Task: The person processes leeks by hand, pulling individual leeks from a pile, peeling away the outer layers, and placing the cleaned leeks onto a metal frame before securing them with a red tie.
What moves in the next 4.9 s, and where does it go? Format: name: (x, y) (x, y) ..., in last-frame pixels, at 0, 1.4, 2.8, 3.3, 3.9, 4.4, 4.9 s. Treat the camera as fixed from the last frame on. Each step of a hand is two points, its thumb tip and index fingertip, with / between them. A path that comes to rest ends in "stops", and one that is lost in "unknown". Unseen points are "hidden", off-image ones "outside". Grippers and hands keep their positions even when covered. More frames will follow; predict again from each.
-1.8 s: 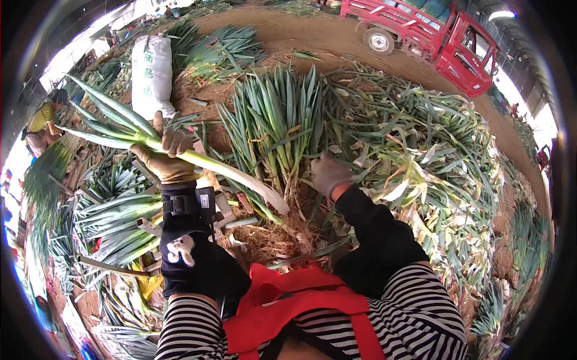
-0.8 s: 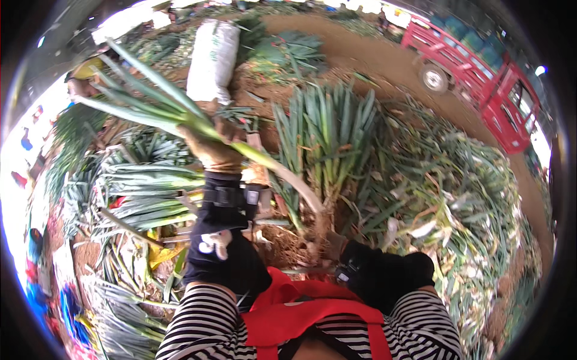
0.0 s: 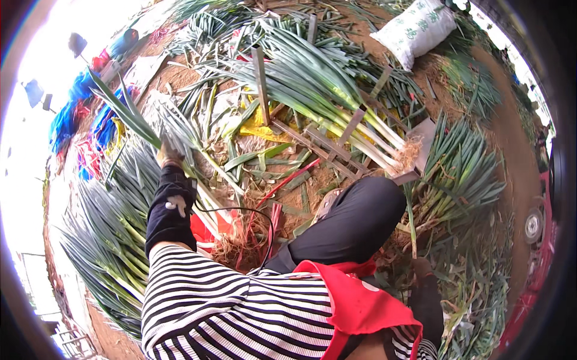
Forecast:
slender leek with straight stalk: hidden (485, 177) (450, 132) (424, 109) (453, 138) (450, 136) (444, 130)
long green leek leaf: hidden hidden (488, 189) (462, 272) hidden hidden hidden
left hand: (164, 135)/(169, 141) (512, 184)/(507, 188) (472, 117)/(477, 128) (453, 98)/(456, 98) (476, 147)/(475, 136) (475, 138)/(471, 138) (470, 133)/(464, 128)
right hand: (410, 263)/(409, 264) (461, 273)/(456, 257) (483, 252)/(479, 245) (479, 297)/(488, 302) (477, 235)/(490, 231) (491, 238)/(489, 238) (473, 238)/(478, 238)

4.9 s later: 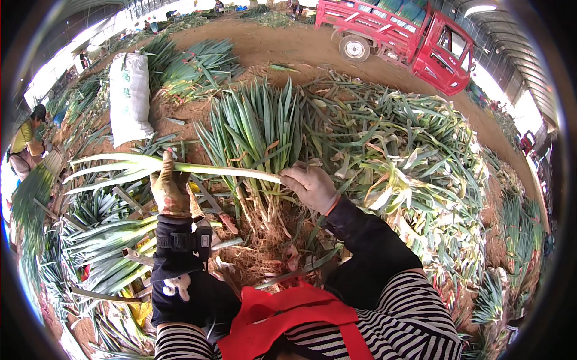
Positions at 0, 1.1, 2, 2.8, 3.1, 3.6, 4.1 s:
slender leek with straight stalk: (176, 166) (166, 203) (149, 218) stops
thin leek with bent leaf: hidden hidden (279, 180) (287, 160) (264, 159) (251, 157) (232, 161)
long green leek leaf: hidden hidden hidden hidden hidden (291, 95) (338, 141)
left hand: (168, 156)/(165, 158) (149, 188)/(154, 190) (196, 178)/(200, 176) (253, 166)/(255, 167) (257, 148)/(260, 156) (259, 155)/(266, 157) (237, 152)/(249, 165)
right hand: (282, 183)/(287, 174) (250, 222)/(248, 219) (271, 198)/(281, 199) (304, 191)/(292, 196) (287, 241)/(289, 240) (305, 158)/(293, 162) (313, 144)/(300, 154)

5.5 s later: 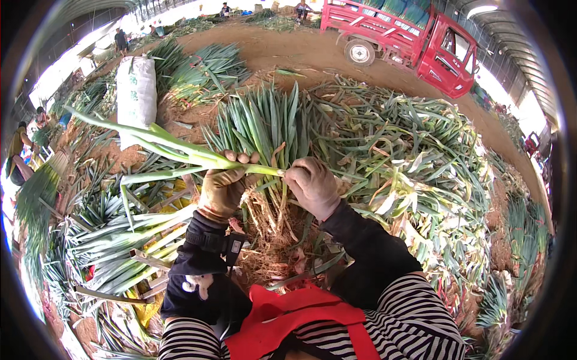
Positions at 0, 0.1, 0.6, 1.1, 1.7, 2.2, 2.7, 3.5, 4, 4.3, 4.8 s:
thin leek with bent leaf: (221, 163) (221, 165) (219, 162) (185, 163) (207, 172) (207, 176) (225, 175) (206, 178) (193, 179) (171, 182) (149, 192)
left hand: (242, 168)/(234, 159) (245, 170)/(237, 161) (223, 156)/(223, 156) (172, 155)/(177, 155) (213, 160)/(215, 165) (214, 163)/(213, 167) (232, 167)/(230, 169) (209, 164)/(210, 168) (181, 167)/(186, 167) (158, 174)/(158, 172) (133, 185)/(142, 182)
right hand: (286, 181)/(290, 174) (287, 179)/(292, 173) (298, 167)/(300, 165) (347, 155)/(363, 143) (286, 180)/(288, 177) (280, 176)/(290, 170) (276, 175)/(278, 181) (278, 178)/(281, 178) (305, 162)/(304, 167) (333, 175)/(336, 162) (236, 187)/(239, 179)

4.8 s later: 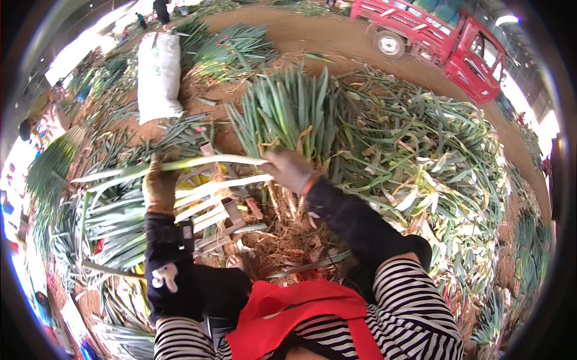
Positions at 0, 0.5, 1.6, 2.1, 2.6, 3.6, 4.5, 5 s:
thin leek with bent leaf: (171, 166) (204, 189) (183, 196) stops
small leek: hidden hidden hidden (310, 169) hidden (509, 324) hidden hidden
left hand: (152, 159)/(163, 156) (231, 189)/(227, 180) (250, 187)/(241, 176) (251, 191)/(242, 180) (278, 182)/(268, 170) (308, 178)/(307, 171) (297, 181)/(302, 176) (274, 186)/(272, 179)
right hand: (262, 168)/(266, 160) (282, 185)/(279, 175) (299, 209)/(300, 210) (303, 197)/(302, 197) (343, 212)/(339, 208) unknown

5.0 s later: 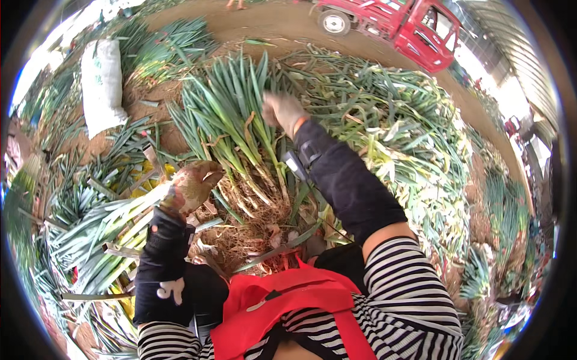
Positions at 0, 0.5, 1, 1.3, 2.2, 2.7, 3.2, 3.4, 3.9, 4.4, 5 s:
leek with drooping leaf: (278, 166) (276, 155) (293, 100) (303, 122) (237, 132) (204, 132) (167, 142) (137, 148) (149, 144) (158, 145) (160, 150)
long green leek leaf: hidden hidden hidden hidden hidden (257, 111) (252, 181) (293, 159) hidden hidden hidden
left hand: (221, 176)/(219, 169) (209, 190)/(207, 179) (235, 176)/(229, 166) (258, 140)/(259, 142) (231, 116)/(252, 109) (188, 115)/(215, 109) (143, 123)/(163, 114) (115, 136)/(133, 123) (118, 137)/(134, 120) (127, 139)/(143, 121) (131, 141)/(146, 132)
right hand: (270, 98)/(266, 105) (284, 186)/(291, 187) (314, 120)/(311, 129) (317, 150)/(318, 163) (257, 145)/(252, 143) (272, 140)/(264, 150) (289, 186)/(288, 183) (327, 162)/(323, 158) (276, 158)/(286, 117) (259, 164)/(259, 156) (255, 173)/(255, 169)

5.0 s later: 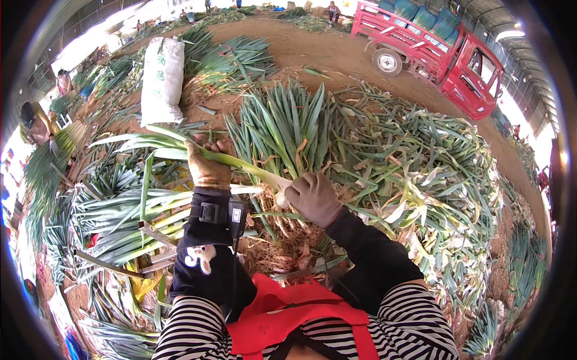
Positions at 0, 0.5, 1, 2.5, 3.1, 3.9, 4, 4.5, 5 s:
leek with drooping leaf: (215, 156) (212, 154) (191, 155) (198, 191) (183, 192) stops
leek with brown skin and bushy roots: hidden hidden hidden (298, 179) (303, 187) (318, 152) (321, 153) (348, 127) (334, 157)
left hand: (187, 141)/(203, 137) (196, 138)/(203, 141) (180, 138)/(182, 144) (216, 187)/(212, 178) (233, 181)/(229, 172) (314, 212)/(313, 190) (317, 211)/(316, 191) (289, 244)/(298, 238) (300, 128)/(319, 134)
right hand: (296, 194)/(297, 190) (317, 171)/(310, 166) (369, 168)/(383, 154) (301, 173)/(305, 169) (301, 204)/(312, 200) (324, 170)/(321, 176) (326, 173)/(323, 179) (365, 148)/(356, 153) (356, 208)/(342, 204)

